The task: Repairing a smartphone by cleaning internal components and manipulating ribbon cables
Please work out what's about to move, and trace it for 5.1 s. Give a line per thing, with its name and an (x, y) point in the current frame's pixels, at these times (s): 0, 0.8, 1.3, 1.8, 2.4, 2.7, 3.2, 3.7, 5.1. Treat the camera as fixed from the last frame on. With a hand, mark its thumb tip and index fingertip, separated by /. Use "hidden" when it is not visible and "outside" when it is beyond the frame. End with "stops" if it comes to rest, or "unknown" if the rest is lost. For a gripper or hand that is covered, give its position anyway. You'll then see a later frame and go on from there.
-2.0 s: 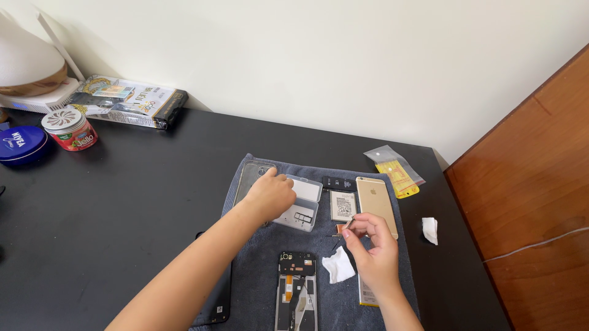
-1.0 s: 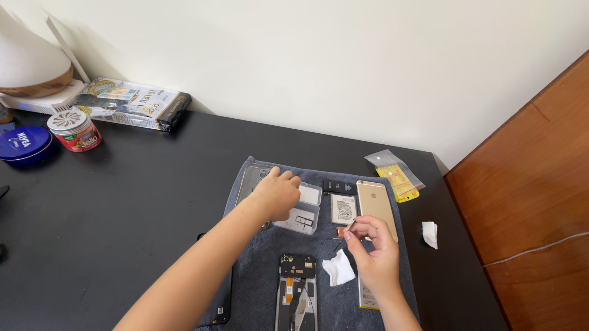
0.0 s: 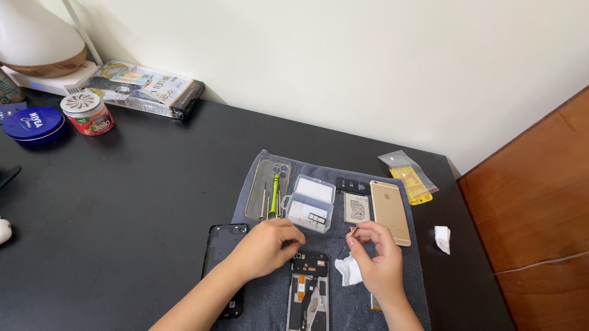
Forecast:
small metal precision screwdriver: (351, 235) (348, 237) (345, 244) (342, 247) (341, 250) (341, 250) (344, 242) (338, 239) (335, 242)
left hand: (297, 243)/(302, 245) (295, 246)/(300, 246) (313, 261)/(316, 253) (316, 266)/(319, 254) (318, 265)/(320, 251) (319, 263)/(322, 253) (322, 266)/(336, 248) (321, 256)/(335, 243) (318, 276)/(318, 255)
right hand: (350, 240)/(358, 228) (347, 244)/(355, 230) (348, 246)/(358, 233) (345, 249)/(359, 238) (346, 252)/(361, 241) (345, 254)/(361, 243) (346, 246)/(357, 235) (340, 242)/(347, 232) (337, 244)/(342, 235)

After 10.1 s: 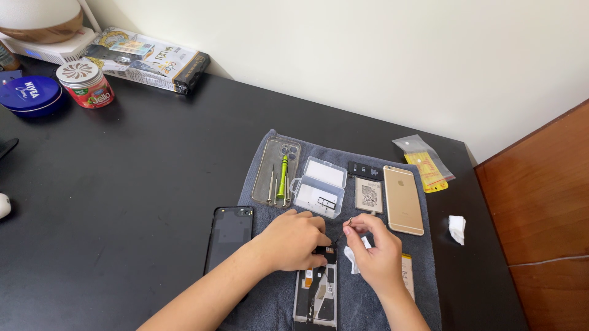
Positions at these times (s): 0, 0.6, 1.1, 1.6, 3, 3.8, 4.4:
small metal precision screwdriver: (344, 230) (344, 230) (344, 230) (344, 230) (344, 230) (358, 224) (362, 222)
left hand: (324, 263)/(323, 250) (324, 263)/(323, 250) (324, 263)/(324, 249) (324, 263)/(323, 250) (324, 264)/(323, 249) (326, 210)/(319, 212) (323, 193)/(326, 197)
right hand: (348, 230)/(352, 223) (349, 230)/(351, 222) (348, 230)/(352, 221) (348, 230)/(351, 222) (348, 229)/(352, 222) (359, 226)/(366, 217) (366, 224)/(372, 215)

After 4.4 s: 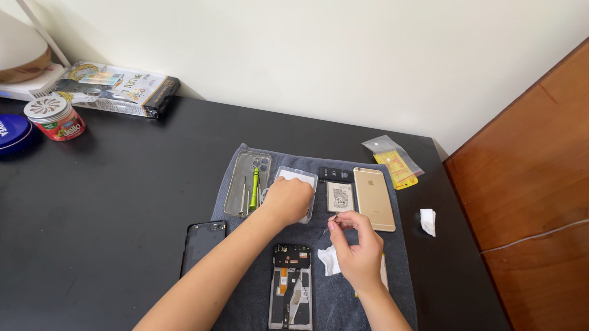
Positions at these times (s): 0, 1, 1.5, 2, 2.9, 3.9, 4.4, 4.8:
small metal precision screwdriver: (330, 223) (332, 223) (332, 224) (320, 236) (315, 245) (311, 246) (297, 250) (293, 249)
left hand: (298, 200)/(302, 203) (303, 203)/(306, 203) (295, 214)/(289, 209) (283, 254)/(280, 253) (292, 263)/(295, 254) (289, 266)/(296, 255) (279, 263)/(289, 247) (278, 264)/(286, 256)
right hand: (334, 225)/(339, 216) (335, 225)/(341, 216) (334, 225)/(341, 216) (321, 239)/(329, 231) (322, 245)/(332, 238) (317, 248)/(324, 237) (306, 250)/(310, 241) (299, 251)/(302, 241)

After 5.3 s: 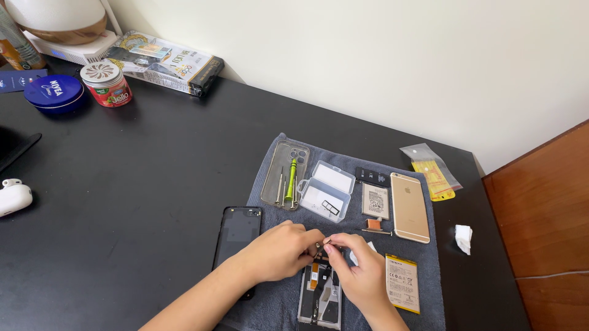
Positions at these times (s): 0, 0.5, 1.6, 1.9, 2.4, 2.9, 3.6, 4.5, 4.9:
left hand: (309, 256)/(312, 253) (299, 246)/(301, 248) (294, 249)/(294, 251) stops

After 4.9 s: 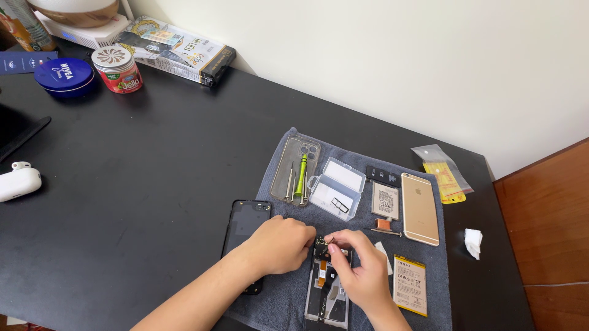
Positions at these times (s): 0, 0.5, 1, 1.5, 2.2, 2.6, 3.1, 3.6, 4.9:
small metal precision screwdriver: (329, 244) (329, 244) (328, 243) (329, 243) (362, 234) (375, 234) (387, 231) stops
left hand: (303, 246)/(302, 248) (304, 246)/(302, 248) (303, 246)/(302, 248) (303, 246)/(302, 248) (306, 219)/(304, 222) (319, 187)/(323, 194) (324, 188)/(325, 191) (326, 192)/(329, 191) (321, 238)/(323, 239)
right hand: (334, 247)/(331, 238) (333, 246)/(333, 238) (331, 247)/(334, 237) (332, 246)/(335, 236) (363, 238)/(372, 229) (378, 238)/(387, 227) (388, 235)/(399, 227) (390, 234)/(402, 225) (386, 236)/(396, 226)

